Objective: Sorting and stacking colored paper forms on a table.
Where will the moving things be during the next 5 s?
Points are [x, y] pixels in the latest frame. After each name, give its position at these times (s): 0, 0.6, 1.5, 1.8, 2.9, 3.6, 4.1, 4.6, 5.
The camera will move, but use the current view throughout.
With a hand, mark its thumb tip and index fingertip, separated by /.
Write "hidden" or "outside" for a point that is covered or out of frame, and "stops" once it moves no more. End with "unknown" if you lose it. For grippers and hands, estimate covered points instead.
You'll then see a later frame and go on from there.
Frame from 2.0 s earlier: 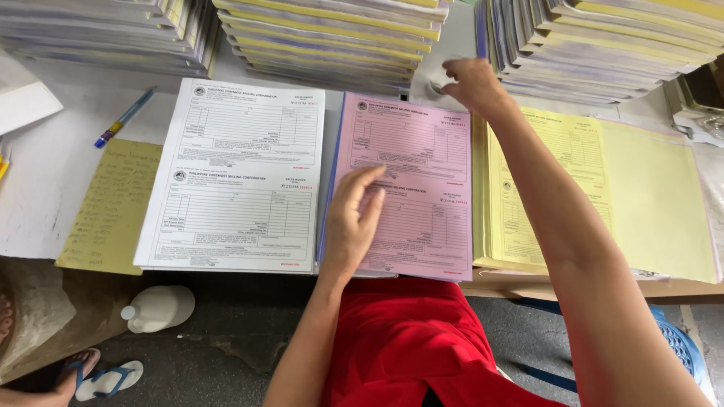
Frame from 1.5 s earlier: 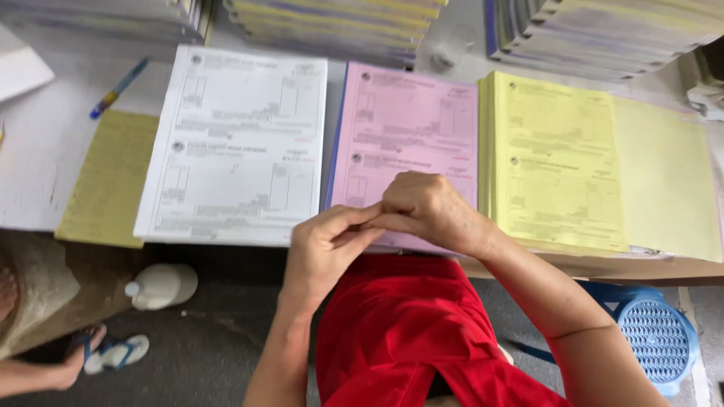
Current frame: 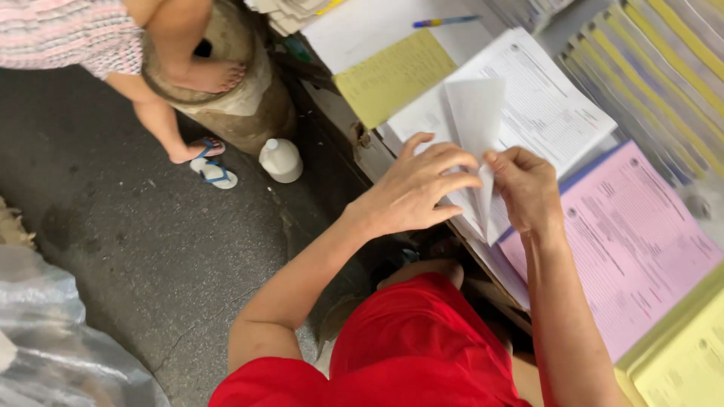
bundle of white, pink and yellow forms: [498, 130] [693, 271] outside outside [688, 348] [610, 235] [673, 313] outside outside
white invoice form: hidden [535, 127] [615, 218] [618, 212] [610, 227] hidden hidden hidden hidden
white invoice form: hidden hidden [528, 132] [528, 132] [528, 132] [528, 132] [532, 129] [525, 129] [616, 216]
pink invoice form: [622, 243] [622, 243] outside outside outside hidden hidden hidden hidden
yellow invoice form: [684, 362] [684, 362] [684, 362] [684, 362] [664, 399] hidden hidden hidden hidden
left hand: [457, 207]/[473, 182] [470, 172]/[474, 163] [551, 293]/[567, 287] [546, 289]/[550, 280] [540, 286]/[555, 289] [518, 233]/[547, 216] [471, 178]/[483, 170] [464, 148]/[471, 131] [553, 286]/[575, 284]
right hand: [491, 155]/[493, 165] [556, 308]/[578, 295] outside outside outside [651, 300]/[661, 290] unknown

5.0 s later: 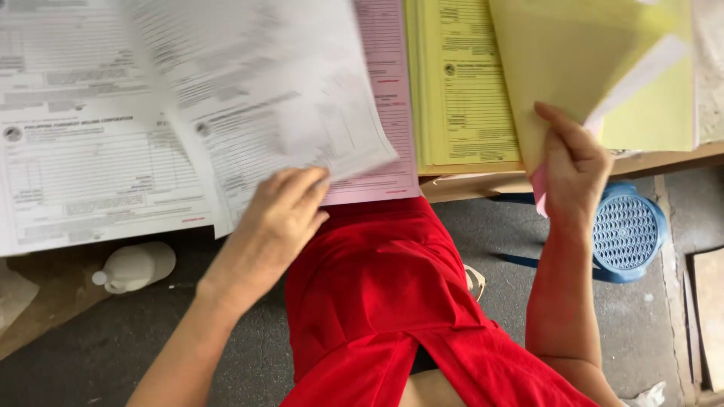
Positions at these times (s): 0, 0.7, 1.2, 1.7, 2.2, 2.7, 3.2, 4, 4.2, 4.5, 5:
bundle of white, pink and yellow forms: [588, 74] [329, 94] [662, 99] [525, 81] [515, 79] [571, 62] [293, 66] [511, 72] [497, 83] [507, 75] [536, 74]
white invoice form: [90, 136] [90, 136] [124, 97] [183, 96] [261, 93] [266, 92] [235, 154] hidden hidden hidden hidden
white invoice form: hidden hidden hidden [111, 121] [111, 121] [111, 121] [111, 121] [113, 100] [113, 101] [112, 111] [81, 112]
pink invoice form: hidden hidden [326, 95] [326, 95] [326, 95] [366, 146] [367, 181] hidden hidden hidden hidden
yellow invoice form: [560, 74] [288, 121] hidden hidden hidden hidden hidden hidden hidden hidden hidden
yellow invoice form: [475, 85] [475, 85] [475, 85] [470, 138] [504, 129] hidden hidden hidden hidden hidden hidden
left hand: [311, 206]/[321, 184] [292, 216]/[289, 195] [107, 228]/[110, 225] unknown
right hand: [553, 133]/[578, 95] [364, 186]/[351, 152] [586, 148]/[579, 148] [536, 171]/[536, 155] [541, 151]/[552, 154] [556, 82]/[541, 46] [336, 181]/[334, 144] [555, 133]/[560, 117] [518, 186]/[522, 170] [542, 163]/[546, 156] [565, 136]/[565, 120]

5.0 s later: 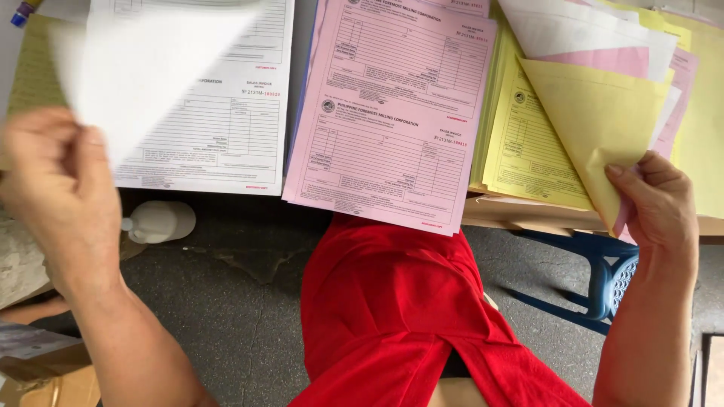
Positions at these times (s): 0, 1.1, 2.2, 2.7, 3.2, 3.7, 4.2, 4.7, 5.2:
bundle of white, pink and yellow forms: [594, 102] [565, 92] [547, 108] [543, 109] [536, 102] [531, 100] [513, 103] [520, 96] [686, 127]
white invoice form: hidden hidden hidden hidden hidden hidden hidden [467, 136] [368, 78]
white invoice form: [158, 74] [212, 123] stops
left hand: [107, 136]/[95, 129] [506, 126]/[520, 91] [476, 93]/[488, 82] [433, 121]/[443, 120] [440, 121]/[444, 97] [439, 119]/[424, 90] [437, 96]/[431, 90] [438, 106]/[437, 101] [291, 96]/[301, 61]
right hand: [614, 167]/[616, 152] [548, 200]/[551, 185] [568, 174]/[582, 155] [540, 194]/[539, 173] [539, 187]/[544, 177] [569, 157]/[580, 148] [503, 176]/[514, 167] [538, 163]/[577, 122] outside

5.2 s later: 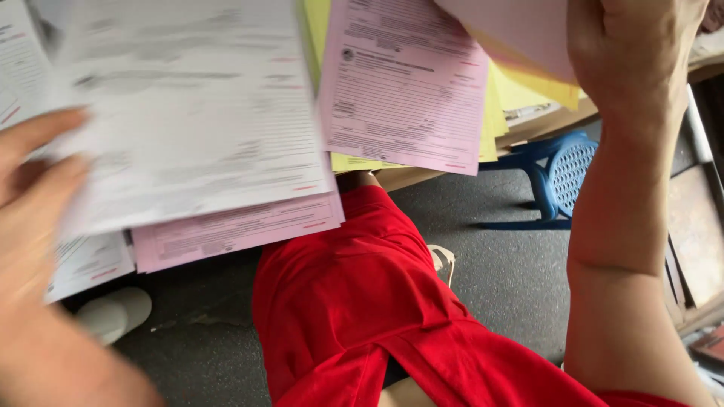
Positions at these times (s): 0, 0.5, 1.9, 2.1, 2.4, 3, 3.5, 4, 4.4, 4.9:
bundle of white, pink and yellow forms: [520, 40] hidden [419, 54] [393, 80] [425, 48] [344, 41] [354, 10] [355, 7] outside [442, 8]
white invoice form: [192, 107] [101, 138] [182, 134] [163, 131] [93, 79] [335, 155] [299, 79] hidden hidden hidden
white invoice form: [33, 219] [33, 219] [33, 219] [33, 219] [33, 219] [33, 219] [33, 219] [33, 219] [33, 219] outside
pink invoice form: [243, 232] [243, 232] [243, 232] [282, 144] [163, 114] [422, 112] [439, 84] hidden hidden hidden
left hand: [106, 163]/[98, 122] [57, 251]/[24, 215] [235, 250]/[232, 236] [234, 250]/[218, 243] [157, 217]/[141, 209] [379, 150]/[388, 140] [417, 119]/[389, 124] [383, 87]/[424, 56] [265, 207]/[242, 140] [37, 294]/[23, 277]

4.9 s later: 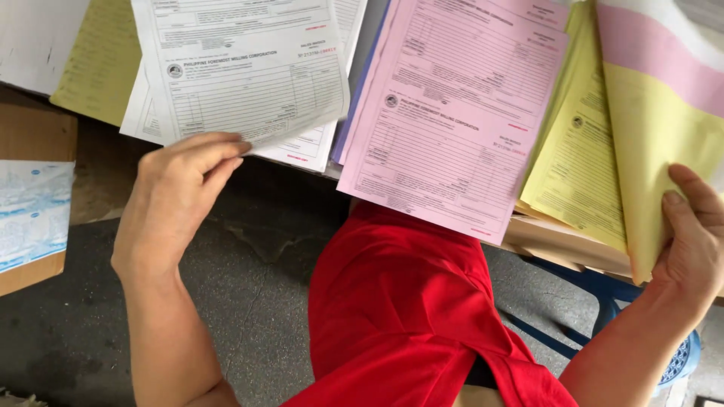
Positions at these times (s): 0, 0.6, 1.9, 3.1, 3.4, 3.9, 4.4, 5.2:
bundle of white, pink and yellow forms: [662, 119] [662, 132] [665, 149] [658, 154] [608, 141] [701, 160] [465, 87] [628, 140]
white invoice form: [243, 62] [262, 73] [428, 78] hidden hidden hidden hidden hidden
white invoice form: hidden hidden [277, 63] [277, 63] [255, 54] [391, 67] [349, 139] hidden
white invoice form: hidden hidden hidden hidden hidden [384, 76] [384, 76] [266, 40]
pink invoice form: [452, 119] [452, 119] [470, 147] hidden hidden hidden hidden hidden
left hand: [242, 163]/[242, 144] [223, 164]/[222, 151] [408, 176]/[379, 177] [336, 221]/[346, 133] [183, 171]/[184, 153] [401, 193]/[416, 176] [414, 190]/[422, 182] [176, 161]/[175, 161]
right hand: [667, 194]/[675, 171] [656, 201]/[670, 177] [678, 173]/[676, 156] [676, 220]/[684, 208] [609, 236]/[609, 221] outside [457, 203]/[461, 177] [612, 234]/[623, 221]

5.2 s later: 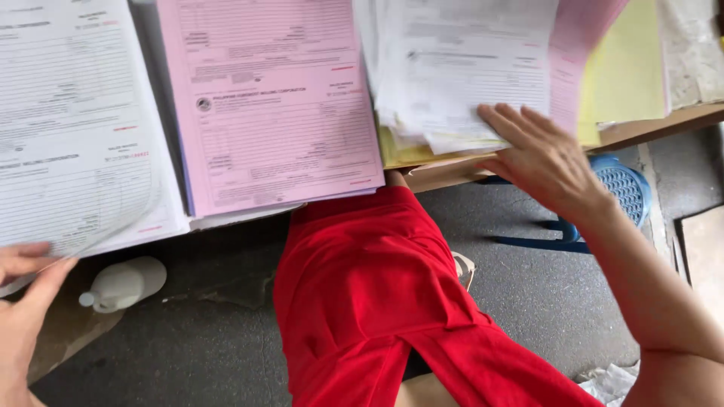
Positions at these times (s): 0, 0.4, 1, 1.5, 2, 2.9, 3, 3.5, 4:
bundle of white, pink and yellow forms: [469, 68] [449, 66] [461, 63] [457, 67] [446, 61] [419, 46] [418, 44] [400, 26] [440, 1]
white invoice form: [74, 124] [107, 121] [190, 111] [117, 81] [425, 74] [400, 110] [399, 109] hidden hidden
pink invoice form: [277, 102] [277, 102] [277, 102] [200, 74] [475, 116] [463, 138] [462, 135] hidden hidden
right hand: [497, 161]/[500, 145] [496, 140]/[498, 130] [484, 170]/[476, 132] [508, 130]/[512, 123] [604, 78]/[596, 42] [482, 104]/[467, 94] [480, 105]/[465, 95] [483, 91]/[474, 63] [638, 12]/outside

